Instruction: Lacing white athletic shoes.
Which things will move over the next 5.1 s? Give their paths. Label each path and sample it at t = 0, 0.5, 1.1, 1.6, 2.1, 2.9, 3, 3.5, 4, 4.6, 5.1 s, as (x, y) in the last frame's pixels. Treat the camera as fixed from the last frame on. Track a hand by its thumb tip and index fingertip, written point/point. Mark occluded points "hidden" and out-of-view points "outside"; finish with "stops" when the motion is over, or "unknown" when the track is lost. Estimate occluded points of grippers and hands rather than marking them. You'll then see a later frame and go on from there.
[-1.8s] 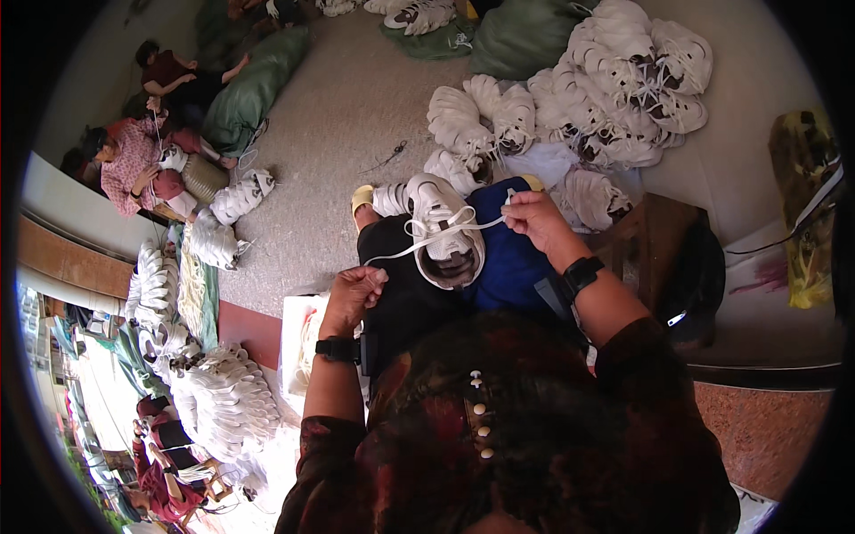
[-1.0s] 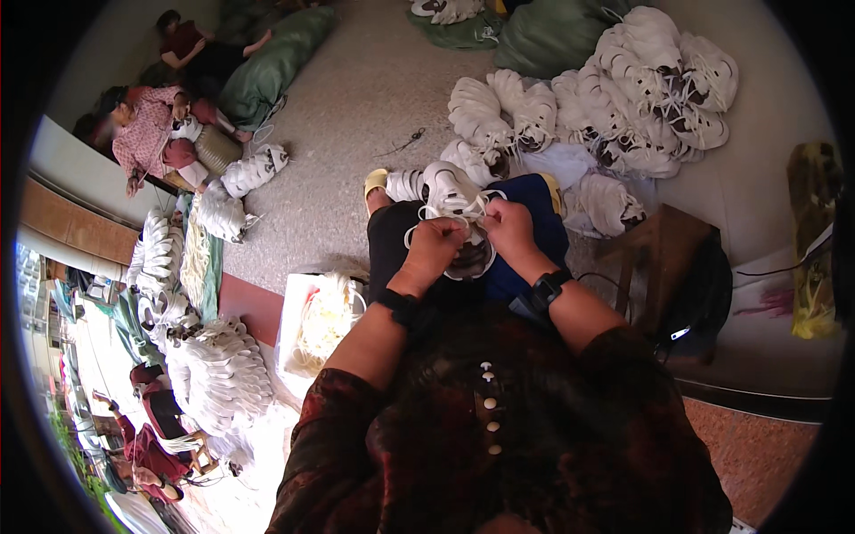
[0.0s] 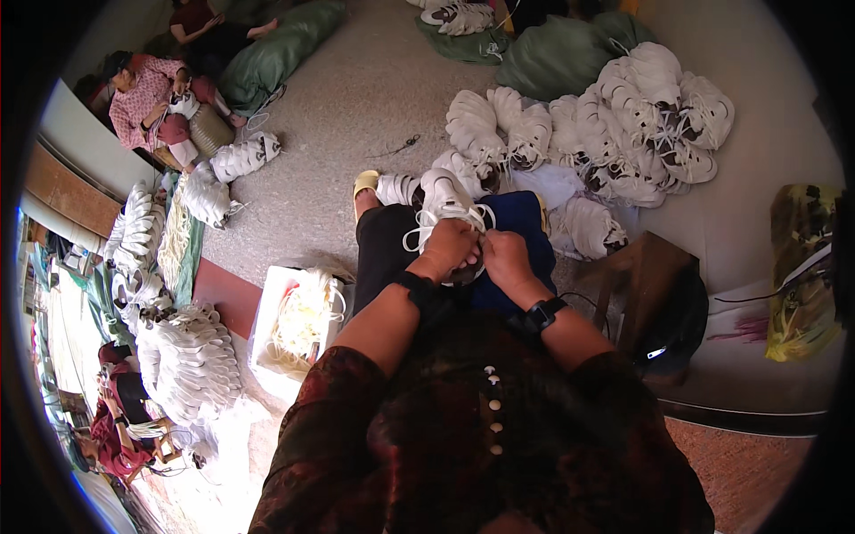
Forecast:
white athletic shoe upper: (449, 208) (451, 215) (446, 226) (448, 212) (450, 206) (454, 219) (452, 219) (451, 227) (449, 219) (460, 215) hidden
white shoelace: (452, 214) (445, 227) (419, 231) (429, 227) (434, 224) (452, 226) (450, 225) (455, 219) (455, 219) (455, 219) hidden
white athletic shoe upper: (590, 227) (590, 227) (590, 227) (590, 227) (590, 227) (590, 227) (590, 227) (590, 227) (557, 201) (405, 210) (449, 212)
left hand: (477, 238)/(480, 244) (462, 268)/(459, 276) (365, 211)/(369, 217) (424, 229)/(423, 227) (435, 228)/(432, 229) (431, 250)/(418, 225) (433, 247)/(415, 226) (410, 230)/(413, 231) (462, 273)/(462, 257) (411, 254)/(403, 236) (475, 269)/(474, 249)
right hand: (485, 238)/(488, 244) (485, 237)/(490, 235) (474, 234)/(478, 221) (445, 248)/(441, 246) (451, 246)/(443, 240) (462, 283)/(455, 274) (462, 281)/(454, 271) (467, 282)/(465, 264) (526, 219)/(537, 195) (463, 256)/(457, 249) (461, 223)/(475, 196)

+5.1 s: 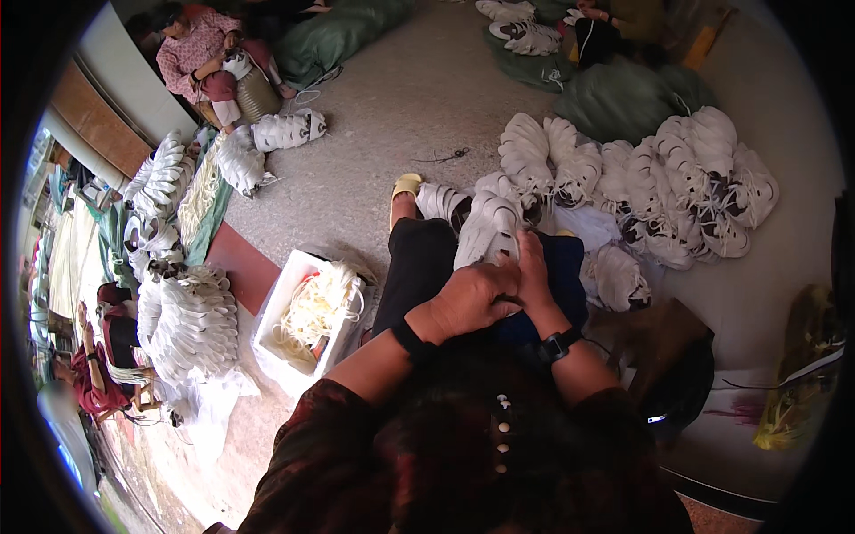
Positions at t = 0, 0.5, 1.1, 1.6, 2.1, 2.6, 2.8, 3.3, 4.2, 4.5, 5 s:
white athletic shoe upper: (486, 238) (500, 230) (497, 254) (497, 254) (497, 254) (497, 254) (497, 254) (497, 254) (497, 254) (493, 256) (491, 258)
white shoelace: hidden hidden hidden (344, 298) (337, 300) (358, 297) (425, 260) (458, 283) (495, 255) (488, 247) (489, 243)
left hand: (509, 308)/(511, 288) (504, 264)/(497, 238) (348, 309)/(348, 298) (353, 311)/(351, 302) (329, 308)/(328, 311) (360, 270)/(356, 269) (425, 270)/(425, 273) (412, 277)/(411, 281) (481, 263)/(481, 264) (475, 250)/(476, 251) (481, 241)/(480, 239)
right hand: (500, 255)/(519, 230) (514, 266)/(523, 240) (579, 276)/(586, 263) (581, 279)/(588, 265) (574, 277)/(583, 263) (561, 286)/(572, 267) (531, 277)/(540, 254) (503, 292)/(502, 294) (511, 258)/(516, 258) (498, 250)/(507, 248) (498, 248)/(504, 247)

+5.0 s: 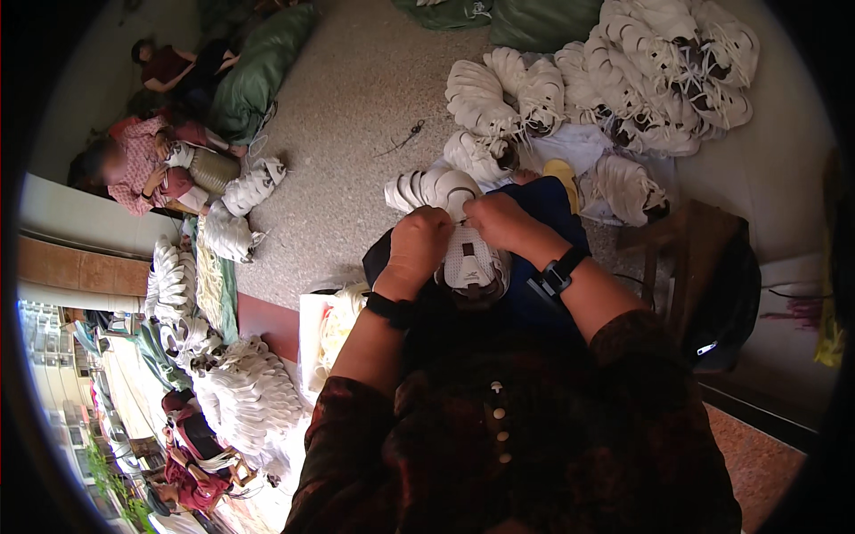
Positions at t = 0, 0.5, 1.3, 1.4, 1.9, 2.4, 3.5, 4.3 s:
left hand: (447, 226)/(446, 224) (456, 227)/(453, 226) (448, 235)/(443, 233) (449, 234)/(445, 232) (438, 242)/(433, 237) (396, 261)/(393, 247) (307, 324)/(305, 321) (274, 388)/(277, 388)
right hand: (471, 223)/(477, 220) (470, 227)/(477, 215) (469, 234)/(468, 218) (469, 232)/(468, 217) (497, 220)/(499, 215) (495, 220)/(496, 217) unknown

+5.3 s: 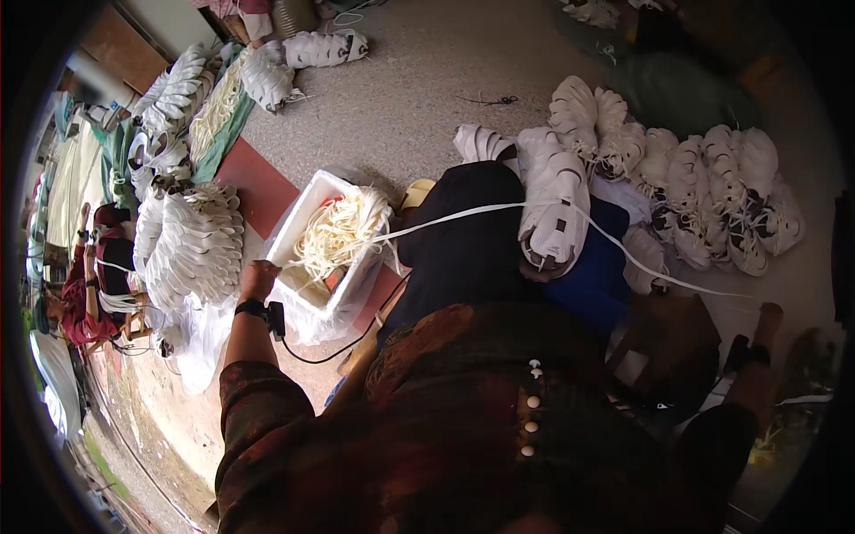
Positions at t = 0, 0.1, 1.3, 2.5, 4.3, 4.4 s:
left hand: (287, 273)/(283, 275) (294, 262)/(292, 267) (530, 211)/(529, 210) (533, 212)/(528, 215) (543, 265)/(538, 262) (543, 263)/(541, 260)
right hand: (773, 297)/(772, 301) (712, 267)/(713, 273) (564, 205)/(560, 201) (564, 205)/(563, 203) (565, 218)/(565, 215) (566, 217)/(566, 214)

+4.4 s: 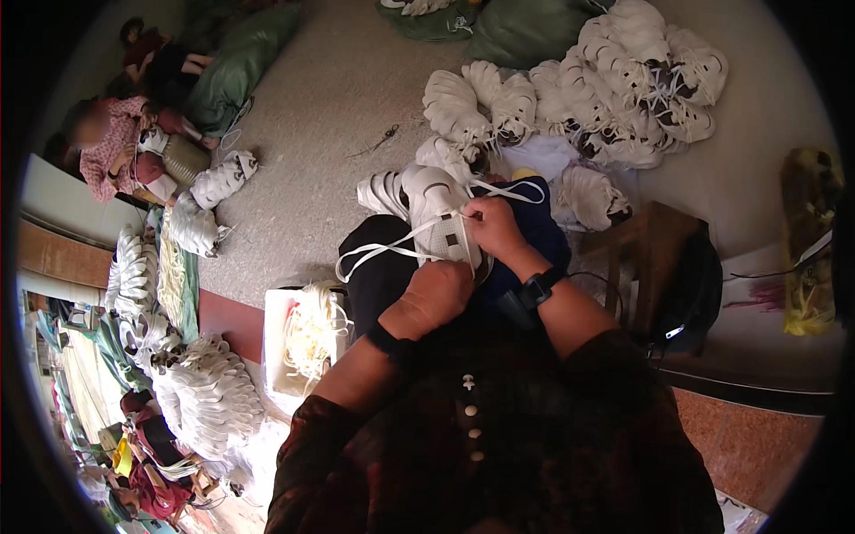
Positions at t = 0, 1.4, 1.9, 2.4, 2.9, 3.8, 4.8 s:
white shoelace: (444, 218) (430, 210) (432, 211) (434, 206) (428, 216) (487, 235) (459, 234)
left hand: (464, 278)/(461, 276) (428, 216)/(424, 217) (430, 219)/(422, 220) (436, 231)/(433, 226) (426, 236)/(429, 229) (439, 248)/(436, 246) (456, 274)/(456, 270)
right hand: (470, 219)/(468, 217) (450, 234)/(441, 217) (442, 219)/(442, 215) (445, 221)/(444, 214) (441, 229)/(439, 225) (518, 203)/(508, 193) (462, 229)/(459, 231)

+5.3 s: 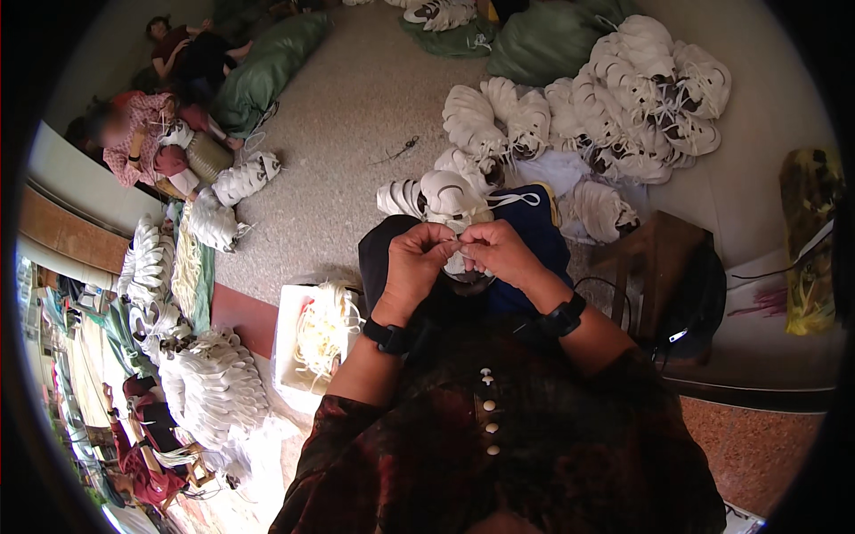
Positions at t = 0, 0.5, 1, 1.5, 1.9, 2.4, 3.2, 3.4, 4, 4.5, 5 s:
white athletic shoe upper: (456, 216) (456, 216) (460, 229) (462, 226) (463, 224) (460, 227) (474, 245) (468, 237) (448, 215) stops
white shoelace: (457, 235) (460, 238) (451, 208) (467, 211) (471, 206) (436, 230) (150, 158) (428, 328) (469, 211) stops
left hand: (457, 243)/(455, 241) (458, 249)/(455, 248) (453, 263)/(455, 238) (441, 225)/(440, 224) (445, 206)/(444, 213) (452, 210)/(450, 215) (469, 246)/(471, 219) (482, 261)/(483, 250) (490, 264)/(477, 268) stops
right hand: (463, 248)/(461, 254) (464, 257)/(465, 263) (470, 160)/(466, 166) unknown

